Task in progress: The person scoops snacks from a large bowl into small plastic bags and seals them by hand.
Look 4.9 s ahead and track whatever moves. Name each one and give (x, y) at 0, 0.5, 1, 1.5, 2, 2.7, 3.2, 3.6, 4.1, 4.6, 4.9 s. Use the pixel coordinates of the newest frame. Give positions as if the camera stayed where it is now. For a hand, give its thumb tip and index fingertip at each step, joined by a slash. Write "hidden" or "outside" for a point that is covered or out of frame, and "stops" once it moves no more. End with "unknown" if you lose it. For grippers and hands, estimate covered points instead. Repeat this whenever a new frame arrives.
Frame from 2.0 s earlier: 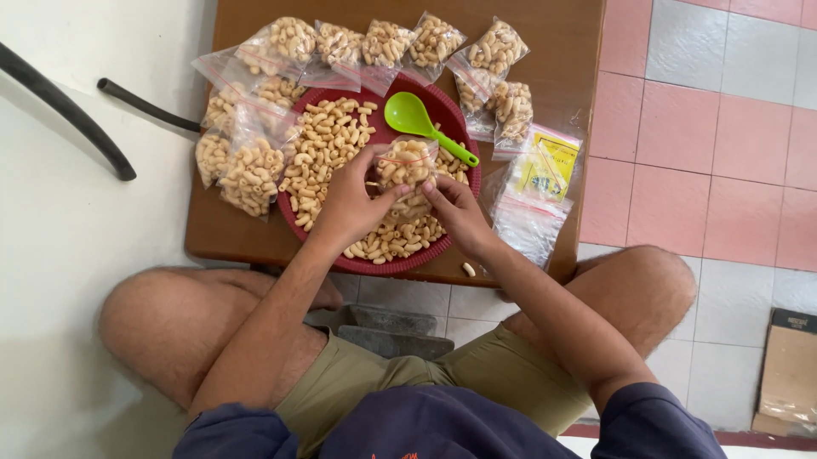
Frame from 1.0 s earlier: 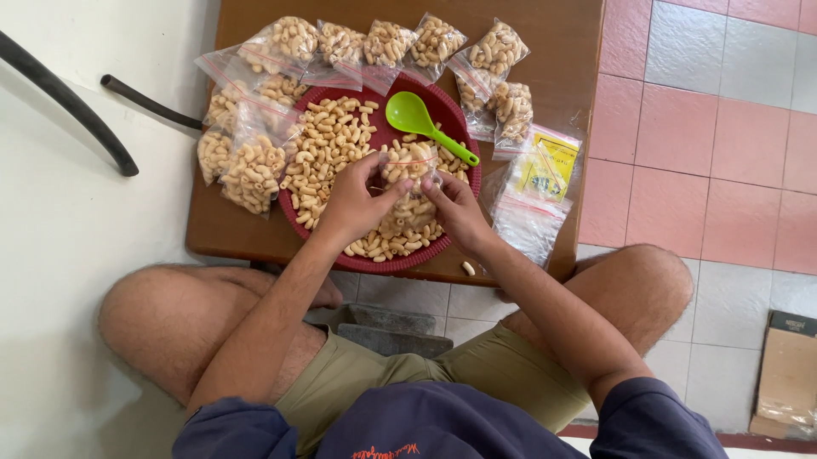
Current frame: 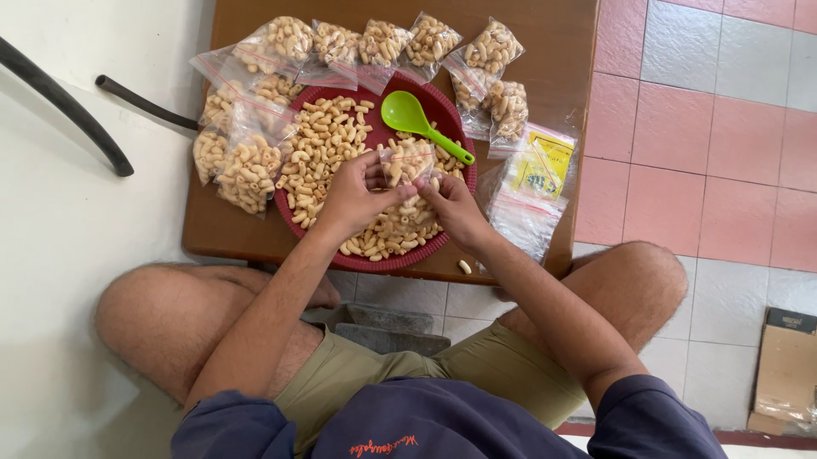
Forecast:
clear zip bag filled with snacks: (407, 175) (411, 179) (409, 184) (410, 191) (406, 201) (412, 203) (414, 191) (418, 174) (434, 183) (441, 183) (441, 180)
left hand: (412, 192)/(397, 150) (407, 180)/(390, 145) (398, 171)/(386, 146) (400, 176)/(389, 155) (387, 161)/(376, 142) (393, 164)/(380, 141) (396, 162)/(385, 142) (395, 153)/(395, 152) (427, 166)/(432, 166) (432, 165)/(434, 168) (436, 163)/(434, 164)
right hand: (408, 174)/(408, 190) (420, 166)/(414, 185) (428, 167)/(416, 180) (421, 169)/(413, 182) (413, 176)/(404, 191) (423, 166)/(414, 189) (428, 165)/(419, 168) (437, 161)/(425, 151) (435, 170)/(437, 164) (440, 169)/(443, 169) (442, 165)/(448, 165)

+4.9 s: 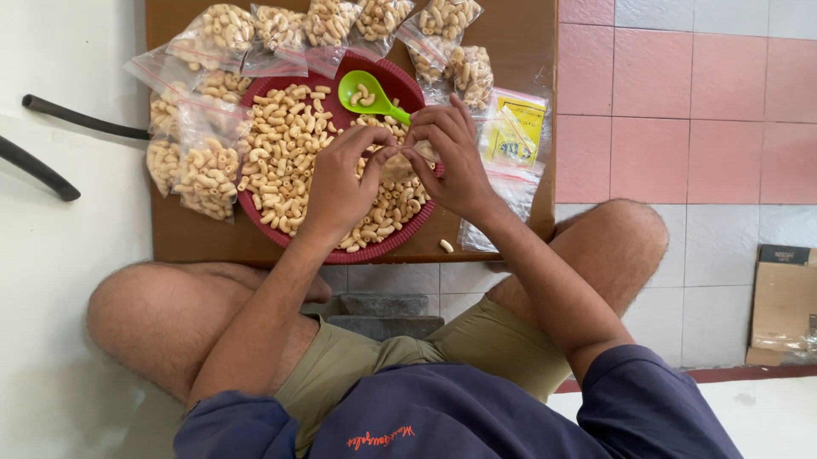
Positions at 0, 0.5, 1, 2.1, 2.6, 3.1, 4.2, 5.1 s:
clear zip bag filled with snacks: (403, 163) (388, 138) (386, 140) (391, 139) (408, 171) (444, 78) stops
clear zip bag with red strip: hidden hidden hidden hidden hidden hidden (501, 140) (343, 184)
left hand: (394, 147)/(392, 148) (364, 121)/(361, 121) (358, 120)/(359, 123) (362, 126)/(361, 126) (369, 165)/(364, 153) (350, 148)/(347, 140) (358, 145)/(351, 134) (344, 169)/(345, 153)
right hand: (403, 147)/(409, 147) (414, 136)/(421, 134) (421, 131)/(424, 129) (433, 122)/(435, 126) (440, 147)/(426, 144) (469, 104)/(468, 87) (501, 151)/(515, 119) (367, 174)/(365, 148)

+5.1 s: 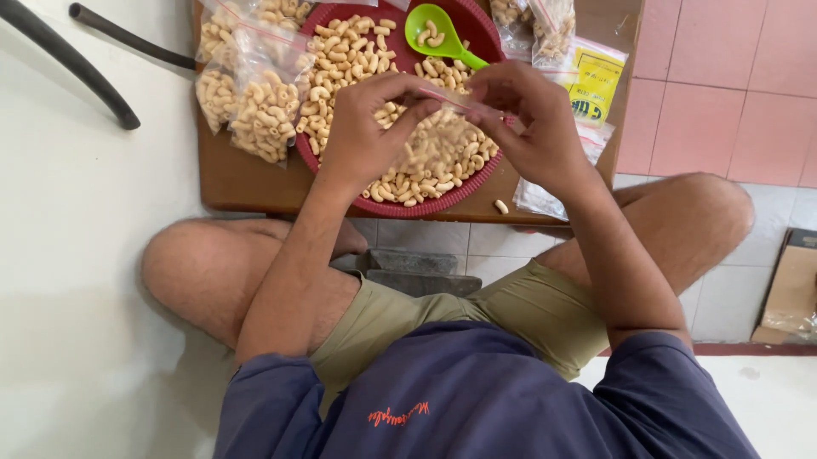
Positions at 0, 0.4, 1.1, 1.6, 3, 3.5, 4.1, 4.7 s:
clear zip bag with red strip: (437, 128) (432, 119) (458, 102) (446, 85) (452, 71) (436, 73) (445, 81) (460, 100)
left hand: (439, 109)/(442, 91) (424, 114)/(427, 97) (438, 126)/(427, 119) (388, 61)/(405, 67) (410, 31)/(424, 40) (391, 35)/(409, 41) (414, 56)/(429, 57) (407, 63)/(408, 71)
right hand: (464, 118)/(470, 87) (450, 119)/(458, 111) (510, 85)/(515, 86) (486, 92)/(494, 93) (502, 86)/(510, 91) (491, 96)/(487, 84) (472, 109)/(474, 106) (489, 141)/(470, 69)

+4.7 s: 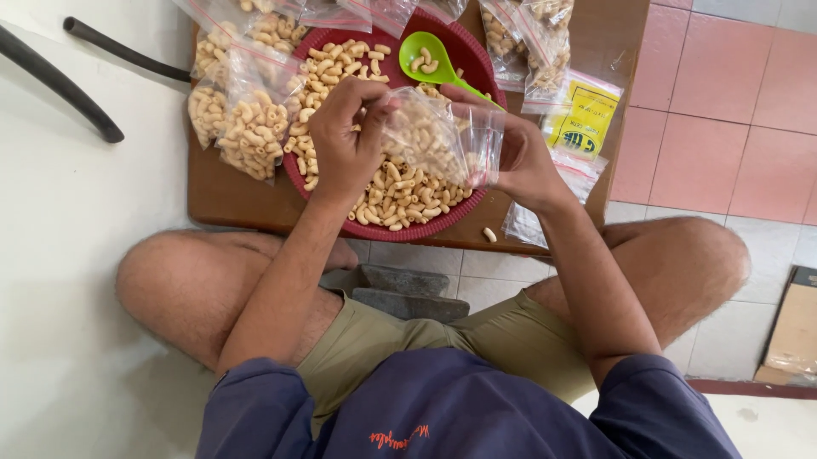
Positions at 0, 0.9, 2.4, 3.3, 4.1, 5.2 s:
clear zip bag with red strip: (440, 138) (414, 144) (352, 100) (369, 98) (358, 92) (368, 91)
green plastic scoop: (437, 66) (437, 66) (445, 77) (425, 63) (451, 73) (456, 37)
left hand: (388, 99)/(391, 105) (429, 163)/(418, 105) (386, 119)/(344, 79) (407, 116)/(358, 94) (392, 101)/(345, 82) (410, 106)/(369, 94)
right hand: (467, 182)/(451, 108) (458, 135)/(446, 137) (496, 112)/(486, 84) (483, 110)/(472, 84) (492, 109)/(480, 85) (520, 102)/(507, 67)

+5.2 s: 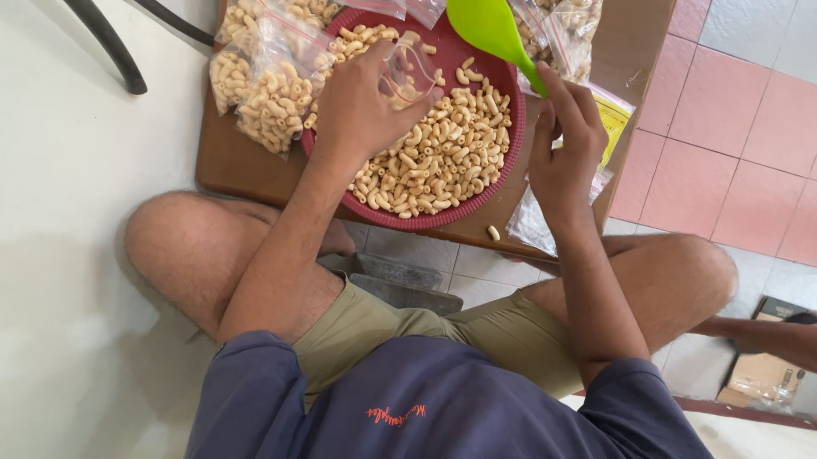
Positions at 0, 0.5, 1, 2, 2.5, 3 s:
green plastic scoop: (495, 32) (454, 83) (448, 87) (472, 82) (472, 83) (455, 99)
left hand: (443, 93)/(403, 77) (431, 89)/(390, 68) (429, 93)/(389, 59) (429, 95)/(383, 78) stops
right hand: (550, 102)/(543, 67) (505, 116)/(489, 90) (500, 121)/(482, 97) (520, 113)/(509, 89) (521, 116)/(507, 93) (502, 128)/(485, 108)

